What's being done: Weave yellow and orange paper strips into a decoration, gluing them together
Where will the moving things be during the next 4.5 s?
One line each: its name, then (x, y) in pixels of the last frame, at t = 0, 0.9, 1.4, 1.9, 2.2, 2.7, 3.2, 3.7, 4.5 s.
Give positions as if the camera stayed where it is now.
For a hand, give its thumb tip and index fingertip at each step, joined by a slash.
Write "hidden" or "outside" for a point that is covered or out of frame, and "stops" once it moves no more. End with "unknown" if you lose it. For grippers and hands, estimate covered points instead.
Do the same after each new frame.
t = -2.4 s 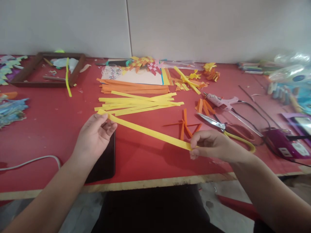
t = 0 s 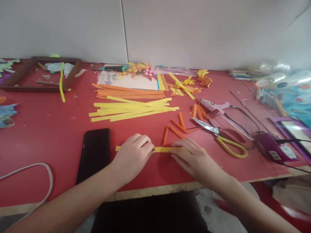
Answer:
small bunch of yellow paper strips: (158, 150) (159, 150) (159, 150) (158, 148) (158, 149) (159, 149) (161, 148) (161, 150) (165, 147)
left hand: (152, 149)/(151, 152) (153, 149)/(154, 151) (143, 146)/(145, 151) (129, 149)/(128, 143) (130, 147)/(126, 149) (127, 145)/(127, 151) (127, 146)/(126, 150) (127, 159)/(124, 157) (132, 159)/(130, 167)
right hand: (175, 154)/(170, 154) (173, 152)/(172, 157) (194, 151)/(197, 154) (194, 151)/(196, 151) (194, 152)/(198, 154) (199, 150)/(200, 154) (198, 148)/(193, 146) stops

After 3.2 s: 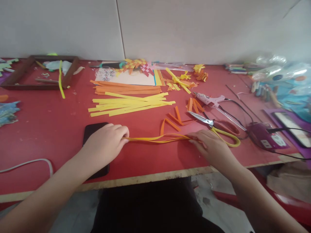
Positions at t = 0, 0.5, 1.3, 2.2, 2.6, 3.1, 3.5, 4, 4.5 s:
left hand: (126, 138)/(124, 142) (126, 150)/(123, 148) (131, 150)/(129, 157) (135, 149)/(135, 154) (133, 141)/(133, 146) (133, 144)/(133, 145) (135, 145)/(139, 143) (139, 143)/(141, 144) (137, 142)/(141, 145)
right hand: (193, 138)/(189, 138) (192, 139)/(189, 138) (193, 138)/(189, 138) (181, 141)/(177, 133) (176, 142)/(176, 137) (173, 143)/(169, 143) (173, 145)/(167, 143) (172, 144)/(163, 139) (175, 125)/(170, 125)

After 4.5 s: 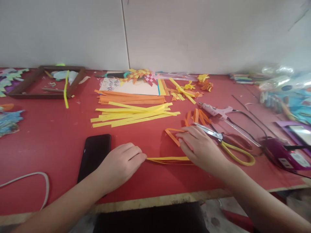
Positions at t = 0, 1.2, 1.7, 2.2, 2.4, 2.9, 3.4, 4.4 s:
small bunch of yellow paper strips: (164, 159) (166, 160) (170, 159) (169, 160) (170, 160) (166, 161) (166, 162) (157, 159)
pile of yellow paper strips: (134, 114) (134, 114) (131, 105) (130, 99) (131, 101) (133, 97) stops
folded orange paper strips: (176, 134) (200, 98) stops
left hand: (140, 158)/(144, 160) (141, 155)/(143, 159) (140, 156)/(142, 160) (139, 157)/(141, 162) (140, 158)/(141, 162) (139, 159)/(142, 162) (136, 158)/(139, 161) (130, 152)/(131, 156)
right hand: (181, 139)/(175, 138) (183, 155)/(181, 149) unknown

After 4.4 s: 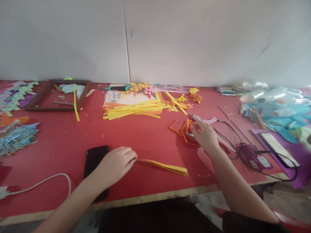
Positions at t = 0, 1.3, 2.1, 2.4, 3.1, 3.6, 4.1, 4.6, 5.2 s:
small bunch of yellow paper strips: (155, 164) (153, 149) (151, 151) (151, 152) (153, 155) (139, 160) (126, 160) (126, 161) (127, 163)
left hand: (134, 158)/(134, 162) (135, 147)/(138, 142) (124, 149)/(124, 150) (124, 149)/(124, 150) (122, 149)/(124, 150) (149, 136)/(146, 138) (151, 134)/(146, 134) (151, 135)/(148, 135) (150, 135)/(148, 132)
right hand: (193, 127)/(192, 126) (169, 155)/(167, 152) (182, 164)/(178, 163) (182, 166)/(177, 167) (186, 161)/(186, 160) (162, 138)/(161, 136) (150, 133)/(151, 128) (154, 128)/(154, 127) (155, 127)/(156, 127)

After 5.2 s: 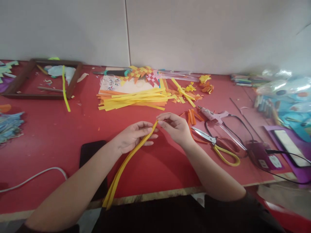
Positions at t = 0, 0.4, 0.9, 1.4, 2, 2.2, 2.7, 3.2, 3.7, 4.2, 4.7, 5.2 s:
small bunch of yellow paper strips: (126, 162) (126, 165) (126, 166) (126, 167) (125, 166) (125, 166) (124, 167) (124, 167) (129, 157) (152, 124) (157, 122) (159, 115)
left hand: (152, 130)/(151, 127) (153, 128)/(151, 128) (151, 128)/(154, 126) (152, 127)/(153, 125) (154, 127)/(149, 128) (156, 129)/(150, 128) (156, 129)/(149, 130) (157, 129)/(152, 129) (155, 129)/(155, 132) (151, 126)/(157, 132) (149, 124)/(156, 135) (147, 125)/(153, 133)
right hand: (159, 122)/(159, 121) (156, 126)/(155, 124) (155, 126)/(153, 123) (156, 126)/(153, 124) (157, 127)/(155, 123) (157, 128)/(154, 125) (158, 126)/(156, 126) (157, 128)/(156, 129) (164, 119)/(165, 121) (183, 101)/(183, 101) (188, 96)/(187, 96) (195, 90)/(194, 90)

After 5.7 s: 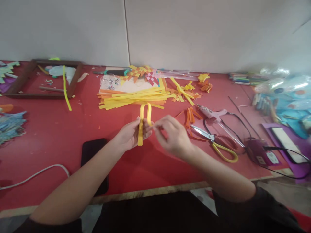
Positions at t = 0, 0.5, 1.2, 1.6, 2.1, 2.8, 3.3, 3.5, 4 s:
small bunch of yellow paper strips: (144, 113) (142, 120) (141, 120) (141, 120) (140, 120) (144, 125) (145, 126) stops
left hand: (140, 119)/(146, 121) (137, 117)/(147, 121) (137, 118)/(144, 120) (138, 118)/(144, 119) (137, 117)/(143, 119) (144, 119)/(147, 126) (145, 120)/(147, 128) (144, 120)/(147, 128) (147, 118)/(147, 128)
right hand: (157, 127)/(154, 129) (144, 140)/(143, 142) (143, 144)/(143, 146) (142, 144)/(142, 146) (141, 143)/(141, 145) (145, 126)/(149, 124) (145, 127)/(148, 129) (145, 127)/(150, 130) (150, 124)/(155, 113)

